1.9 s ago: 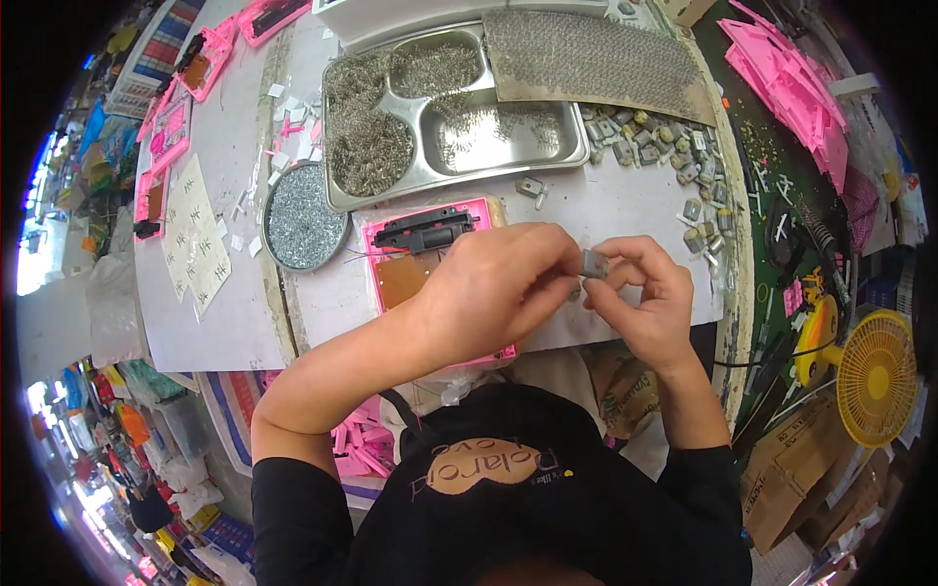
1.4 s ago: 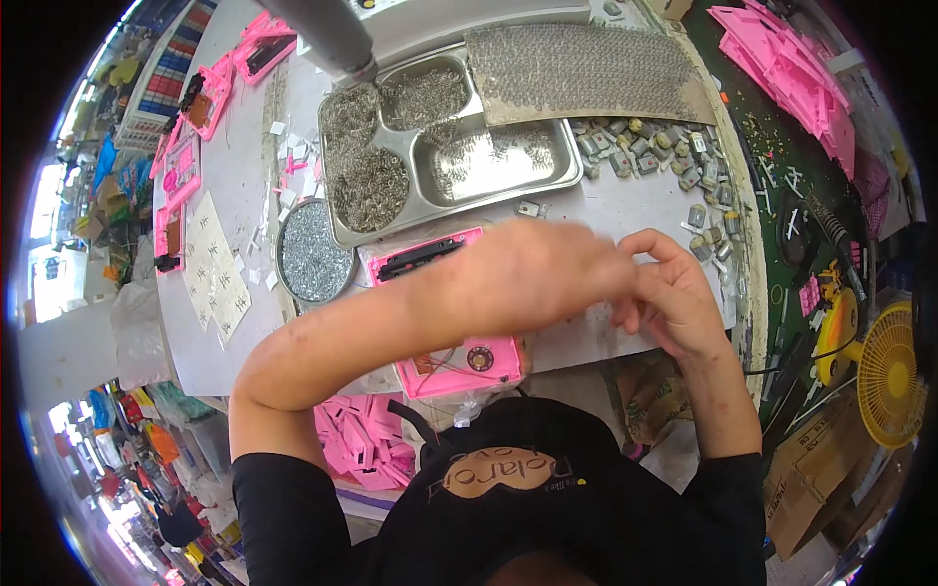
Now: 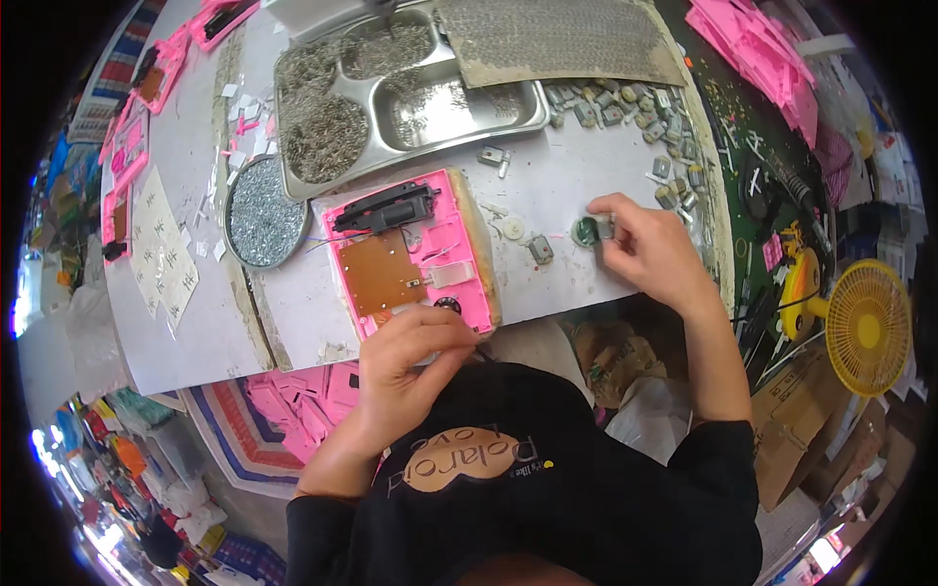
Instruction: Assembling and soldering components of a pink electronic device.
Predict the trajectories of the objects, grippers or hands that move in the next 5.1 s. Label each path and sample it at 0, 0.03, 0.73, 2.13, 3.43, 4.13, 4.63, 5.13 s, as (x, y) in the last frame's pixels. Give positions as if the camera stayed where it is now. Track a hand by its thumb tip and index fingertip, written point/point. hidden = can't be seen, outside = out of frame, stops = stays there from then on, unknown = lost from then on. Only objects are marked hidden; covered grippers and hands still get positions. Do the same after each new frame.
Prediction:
small grey DC motor: (604, 227) (605, 223) (484, 305) (482, 338) (447, 241) hidden hidden (439, 243)
blue and yellow wire pair: hidden hidden hidden hidden (381, 253) (371, 279) (410, 253) (434, 271)
left hand: (459, 345)/(465, 337) (459, 345)/(465, 338) (465, 334)/(447, 297) (455, 341)/(440, 331) (380, 282)/(373, 276) (377, 282)/(367, 286) (367, 321)/(339, 283) (417, 281)/(416, 267)
right hand: (610, 241)/(597, 209) (612, 241)/(601, 208) (492, 322)/(469, 280) (494, 345)/(480, 329) (460, 250)/(454, 228) (400, 245)/(387, 236) (415, 248)/(405, 240) (450, 272)/(445, 266)

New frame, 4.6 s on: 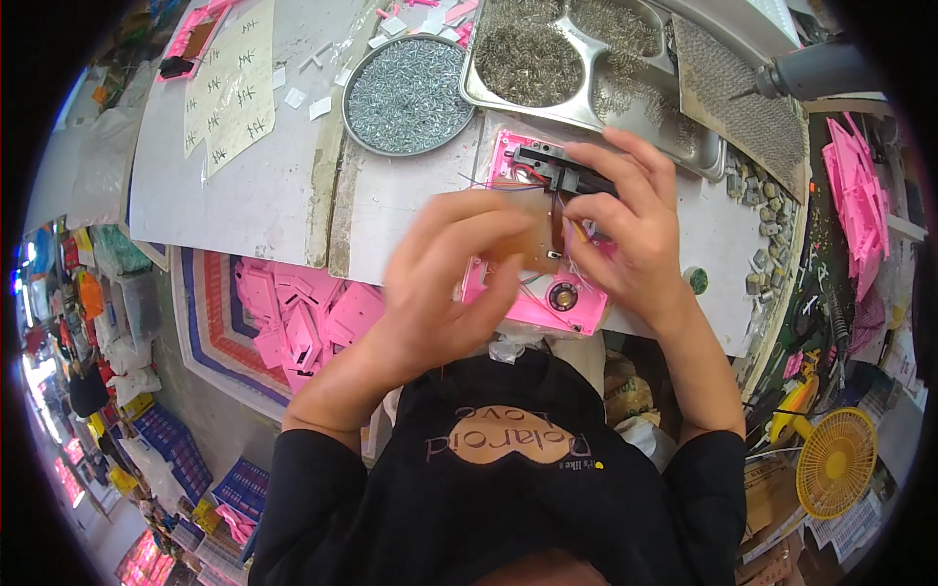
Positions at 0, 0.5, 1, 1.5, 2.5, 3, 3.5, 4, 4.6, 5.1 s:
black-handled soldering iron: hidden hidden hidden hidden (717, 313) (668, 306) (670, 320) (670, 317) (684, 319) (668, 317)
blue and yellow wire pair: (572, 223) (586, 252) (594, 220) hidden hidden hidden hidden hidden hidden hidden
left hand: (512, 269)/(517, 217) (567, 253)/(576, 240) (577, 228)/(578, 217) (581, 230)/(588, 222) stops
right hand: (574, 220)/(580, 209) (591, 259)/(603, 254) (604, 246)/(615, 227) (793, 314)/(798, 302) (707, 344)/(729, 322) (661, 327)/(680, 306) (661, 341)/(684, 323) (657, 338)/(682, 318) (673, 342)/(697, 322) (657, 337)/(681, 319)

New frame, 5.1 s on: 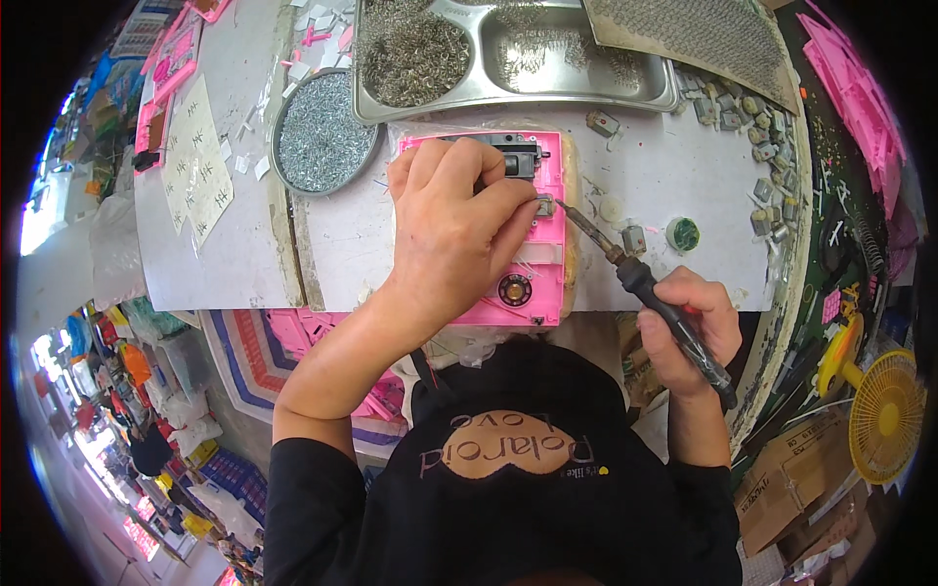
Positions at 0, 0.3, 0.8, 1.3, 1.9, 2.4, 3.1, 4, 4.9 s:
left hand: (523, 207)/(524, 195) (522, 208)/(524, 195) (524, 209)/(525, 196) (521, 210)/(526, 195) (522, 210)/(530, 195) (521, 212)/(528, 195) (524, 215)/(538, 205) (521, 221)/(533, 211) (520, 221)/(530, 216)

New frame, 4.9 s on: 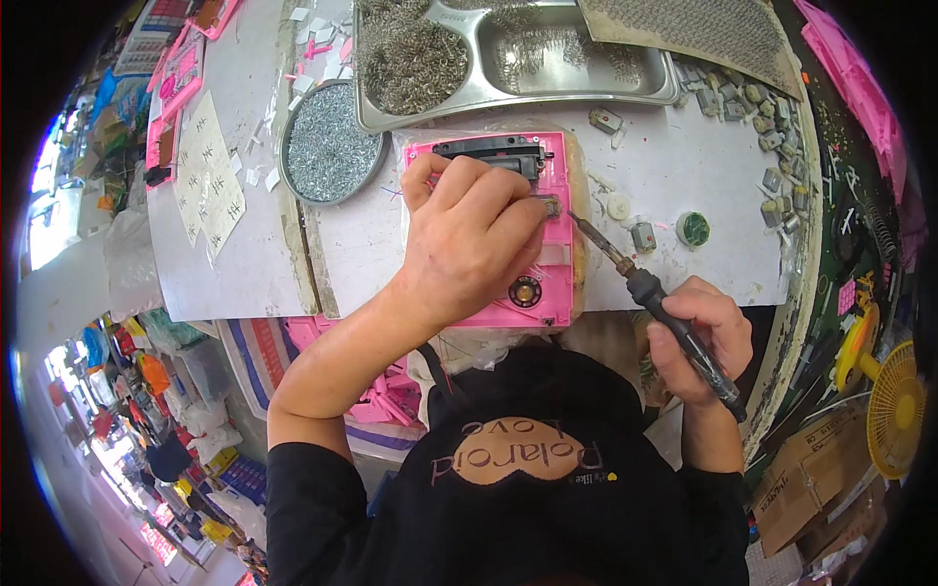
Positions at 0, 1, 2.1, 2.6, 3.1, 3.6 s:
black-handled soldering iron: (655, 300) (633, 193) (630, 226) (601, 259) stops
left hand: (527, 222)/(536, 217) (480, 192)/(475, 181) (483, 201)/(469, 198) stops
right hand: (646, 325)/(669, 301) (614, 266)/(641, 200) (609, 244)/(637, 216) (589, 278)/(605, 255) (580, 274)/(594, 252) (584, 269)/(597, 247)

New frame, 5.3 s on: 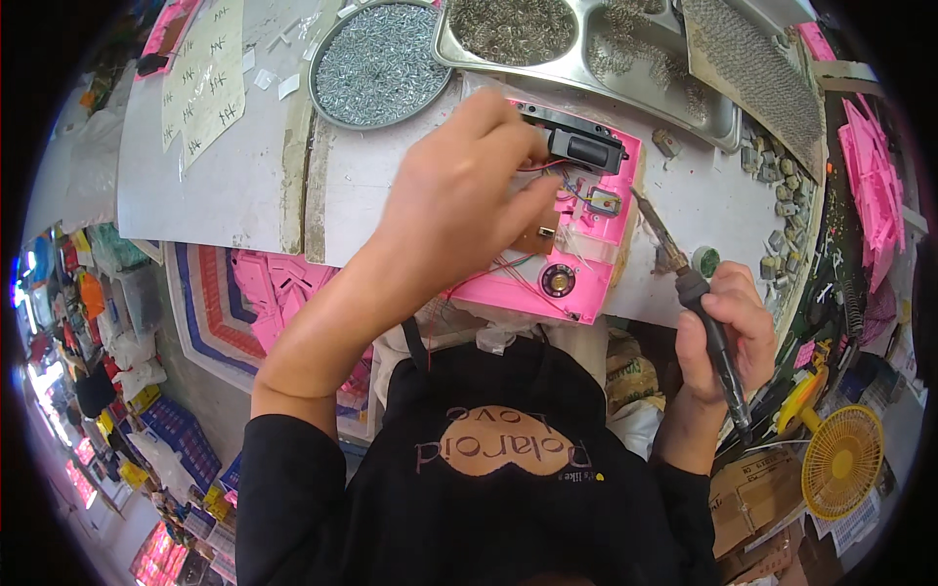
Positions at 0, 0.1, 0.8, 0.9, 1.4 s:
black-handled soldering iron: (696, 297) (705, 301) (718, 293) (719, 294) (658, 331)
left hand: (540, 177)/(530, 164) (534, 193)/(527, 169) (568, 250)/(576, 237) (567, 248)/(574, 234) (550, 256)/(559, 249)
right hand: (675, 311)/(711, 299) (686, 317)/(722, 304) (700, 313)/(734, 296) (702, 315)/(736, 298) (648, 349)/(665, 328)

